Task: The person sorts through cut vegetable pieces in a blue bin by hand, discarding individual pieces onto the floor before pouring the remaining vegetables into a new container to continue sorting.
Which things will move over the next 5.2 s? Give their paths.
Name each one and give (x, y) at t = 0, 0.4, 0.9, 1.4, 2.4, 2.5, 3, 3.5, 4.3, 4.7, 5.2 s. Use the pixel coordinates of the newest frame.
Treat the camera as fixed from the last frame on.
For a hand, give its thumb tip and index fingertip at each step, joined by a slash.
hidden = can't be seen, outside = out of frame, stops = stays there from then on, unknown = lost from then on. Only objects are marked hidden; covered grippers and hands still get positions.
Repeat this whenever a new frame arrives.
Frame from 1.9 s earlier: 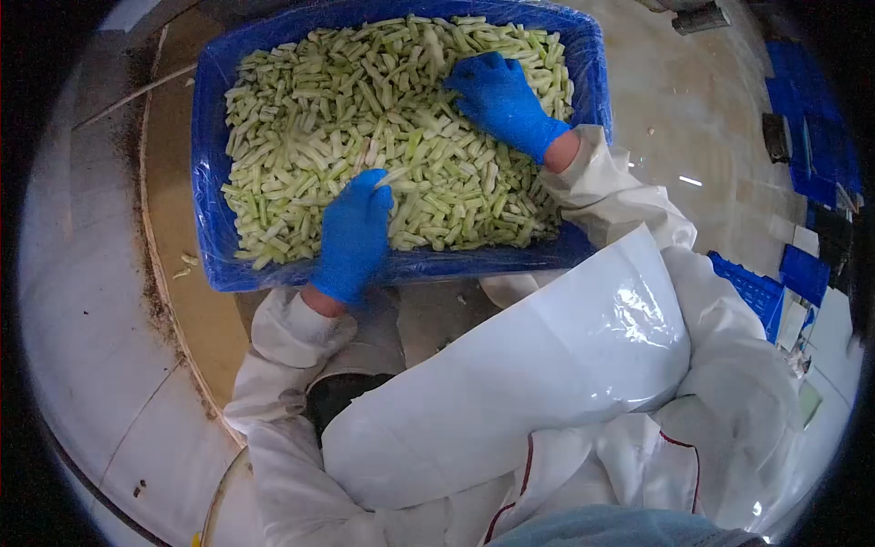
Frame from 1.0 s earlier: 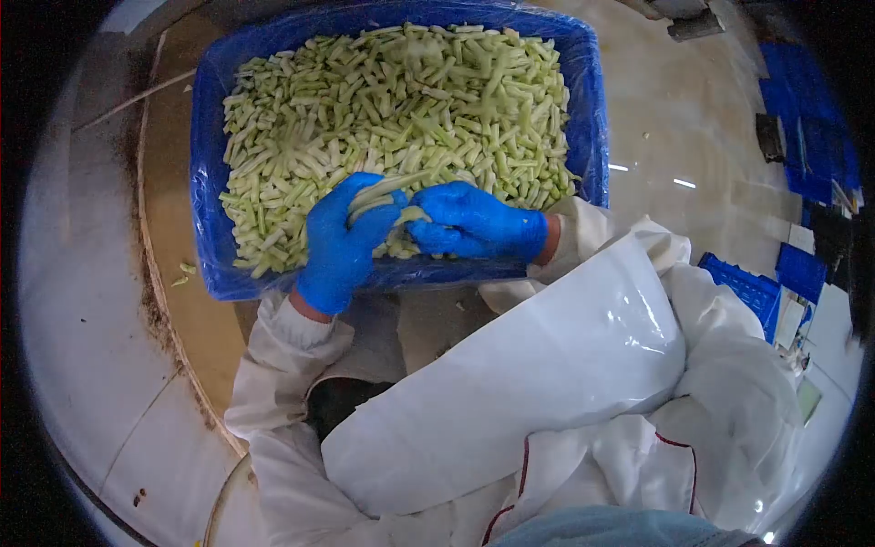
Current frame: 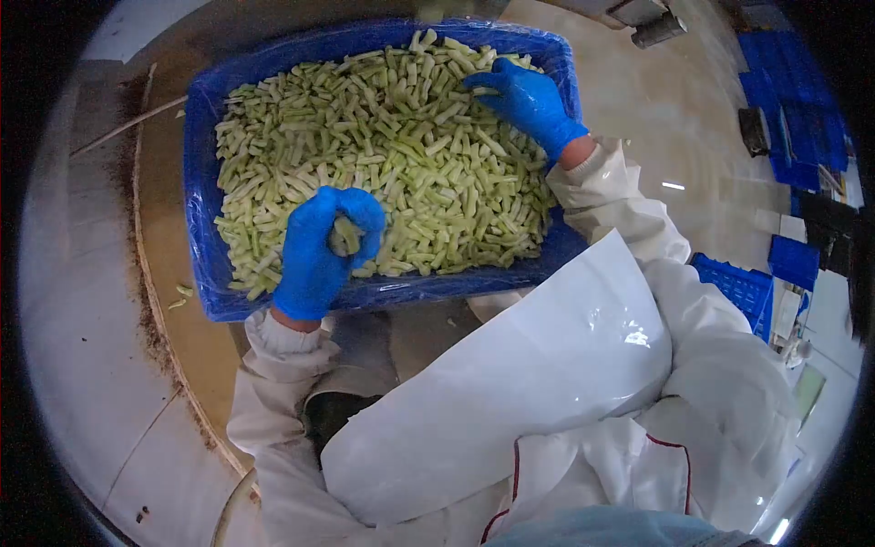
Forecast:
bunch of long pale green vegetable strips: (344, 235) (346, 208) (438, 256) (302, 203) (397, 270) (354, 235) (326, 221) (348, 210) (338, 206) (325, 224) (317, 231)
pile of cut green vegetable pieces: (386, 157) (368, 162) (368, 162) (372, 164) (360, 174) stops
left hand: (337, 202)/(363, 204) (367, 214)/(373, 189) (421, 273)/(412, 263) (327, 193)/(330, 184) (418, 279)/(419, 263) (372, 246)/(364, 232) (350, 228)/(337, 218) (367, 211)/(359, 205) (351, 208)/(366, 197) (309, 196)/(350, 196) (307, 198)/(332, 193)
right hand: (483, 97)/(472, 84) (459, 164)/(461, 150) (445, 272)/(438, 268) (418, 112)/(425, 89) (439, 276)/(429, 277) (446, 257)/(436, 252) (408, 176)/(388, 159) (377, 186)/(374, 196) (396, 170)/(376, 174) (462, 160)/(461, 172) (610, 195)/(611, 181)

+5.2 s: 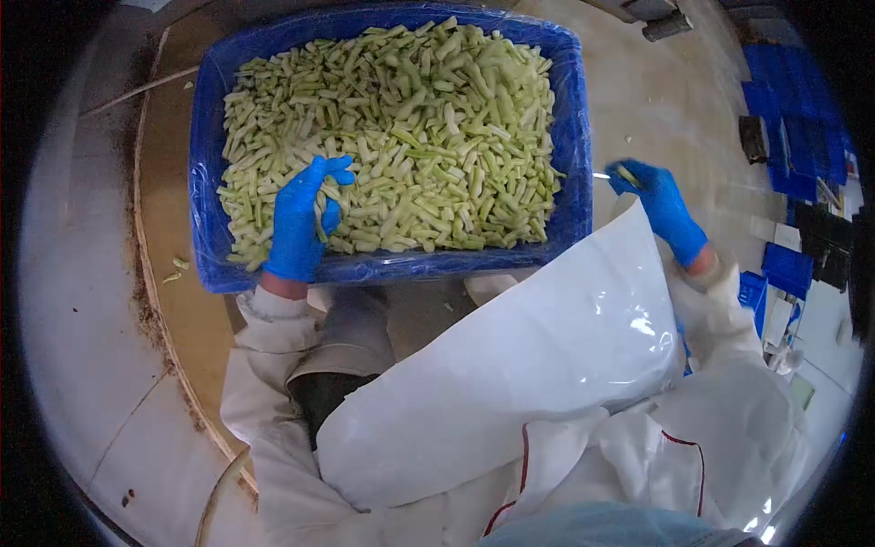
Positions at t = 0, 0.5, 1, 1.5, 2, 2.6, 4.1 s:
bunch of long pale green vegetable strips: (325, 198) (298, 200) (289, 200) (365, 208) (406, 213) (372, 248) hidden
left hand: (318, 164)/(343, 163) (293, 164)/(311, 154) (281, 169)/(301, 161) (391, 202)/(385, 174) (407, 230)/(395, 211) (370, 256)/(387, 250) (296, 110)/(294, 75)
right hand: (614, 180)/(615, 168) (463, 69)/(464, 49) (321, 196)/(292, 175) (443, 189)/(440, 175) (420, 219)/(420, 210) (442, 258)/(435, 268) (322, 162)/(304, 120)

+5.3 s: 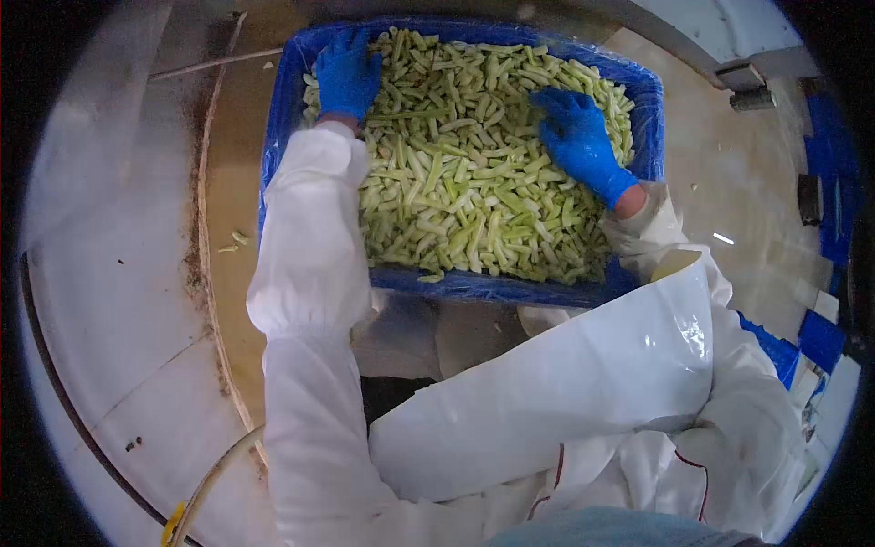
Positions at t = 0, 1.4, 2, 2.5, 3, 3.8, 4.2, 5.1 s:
yellowish vegetable piece: hidden (334, 176) (330, 197) (232, 280) (242, 270) stops
left hand: (384, 56)/(371, 31) (348, 192)/(348, 173) (344, 194)/(347, 188) (197, 287)/(221, 270) (238, 287)/(223, 282) (398, 201)/(399, 170) (389, 175)/(394, 150) (372, 139)/(374, 123)
right hand: (546, 124)/(539, 97) (420, 175)/(402, 175) (400, 211)/(398, 220) (428, 218)/(421, 228) (436, 228)/(426, 233) (488, 155)/(472, 128) (488, 203)/(471, 182) (501, 217)/(481, 201)

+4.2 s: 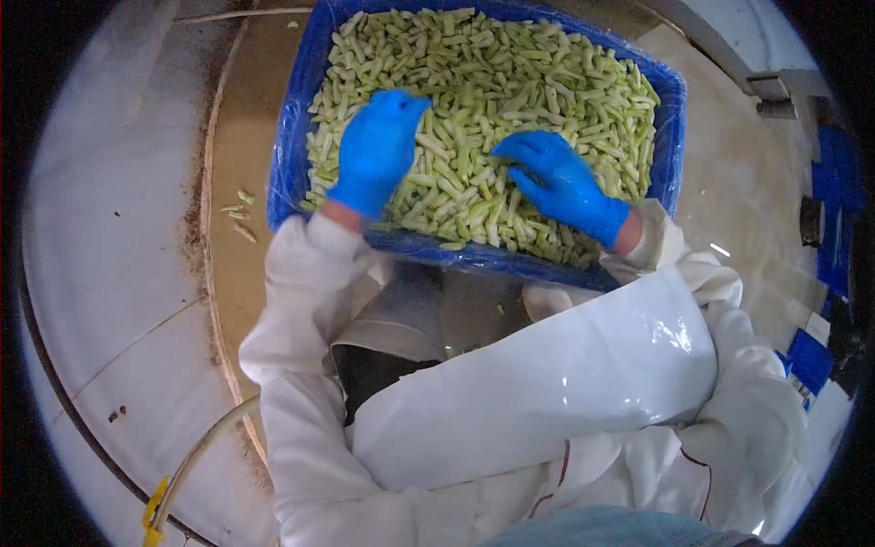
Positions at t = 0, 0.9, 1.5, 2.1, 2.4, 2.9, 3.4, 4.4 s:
pile of cut green vegetable pieces: (481, 129) (492, 129) (489, 129) (510, 126) (535, 121) (535, 121) (489, 137) (519, 129)
short green vegetable piece: hidden hidden hidden (520, 65) (554, 142) hidden hidden hidden
left hand: (416, 138)/(424, 113) (404, 99)/(407, 84) (349, 96)/(343, 69) (515, 66)/(519, 58) (538, 132)/(539, 130) (291, 299)/(277, 277) (282, 249)/(260, 208) (500, 123)/(509, 88)
right hand: (517, 174)/(502, 151) (530, 190)/(512, 171) (562, 106)/(592, 53) (573, 106)/(598, 58) (550, 152)/(550, 120) (567, 230)/(553, 206) (514, 77)/(532, 29) (654, 111)/(651, 91)

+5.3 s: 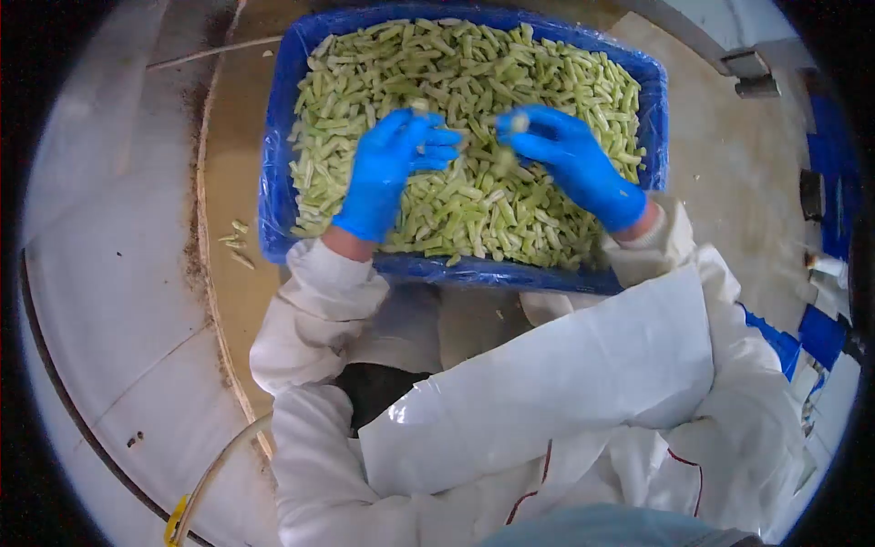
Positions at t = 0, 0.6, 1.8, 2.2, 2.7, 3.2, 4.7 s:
pile of cut green vegetable pieces: (466, 137) (466, 137) (480, 138) (509, 137) (536, 132) (564, 156) (619, 169)
left hand: (418, 124)/(429, 119) (488, 178)/(490, 188) (379, 130)/(367, 91) (519, 124)/(520, 74) (556, 241)/(567, 190) (397, 203)/(389, 150) (509, 236)/(522, 177)
right hand: (512, 138)/(504, 128) (484, 165)/(480, 154) (534, 87)/(520, 76) (614, 103)/(611, 92) (608, 200)/(597, 178) (634, 221)/(635, 187) (626, 267)/(609, 244)

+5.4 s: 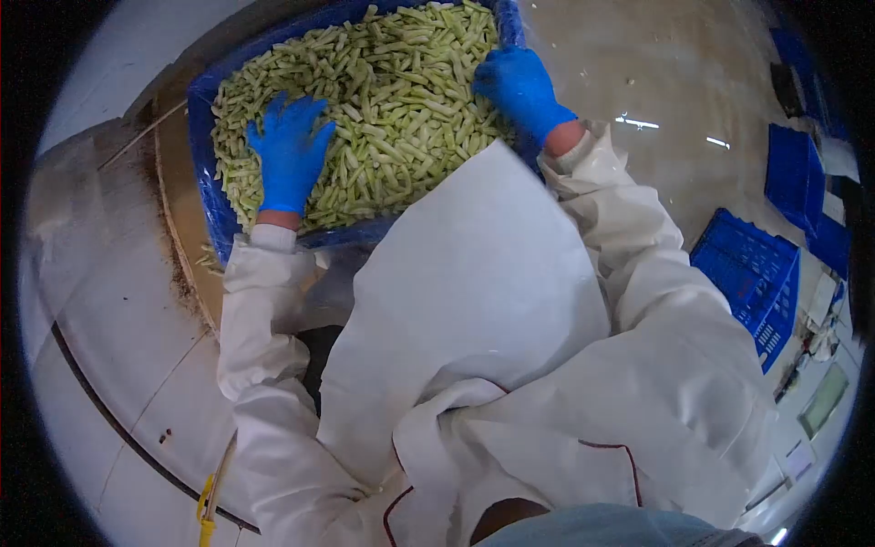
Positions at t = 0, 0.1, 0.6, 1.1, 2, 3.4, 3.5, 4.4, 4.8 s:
pile of cut green vegetable pieces: (366, 114) (354, 114) (354, 114) (354, 114) (301, 144) (307, 141) (307, 141) (325, 129) (323, 128)
thin brownish vegetable piece: hidden (476, 78) (442, 126) (428, 130) hidden hidden hidden hidden hidden
pale green vegetable piece: hidden hidden hidden hidden hidden (306, 133) (333, 124) hidden hidden
left hand: (332, 130)/(320, 101) (355, 123)/(349, 93) (436, 132)/(438, 123) (417, 127)/(422, 132) (214, 256)/(204, 252) (246, 209)/(245, 209) (243, 289)/(242, 283) (274, 132)/(255, 105) (388, 86)/(364, 47)
right hand: (481, 86)/(480, 73) (480, 81)/(478, 72) (450, 133)/(447, 115) (447, 128)/(438, 132) (302, 139)/(278, 109) (322, 133)/(321, 124) (346, 125)/(345, 115) (385, 69)/(373, 49) (414, 40)/(409, 19)

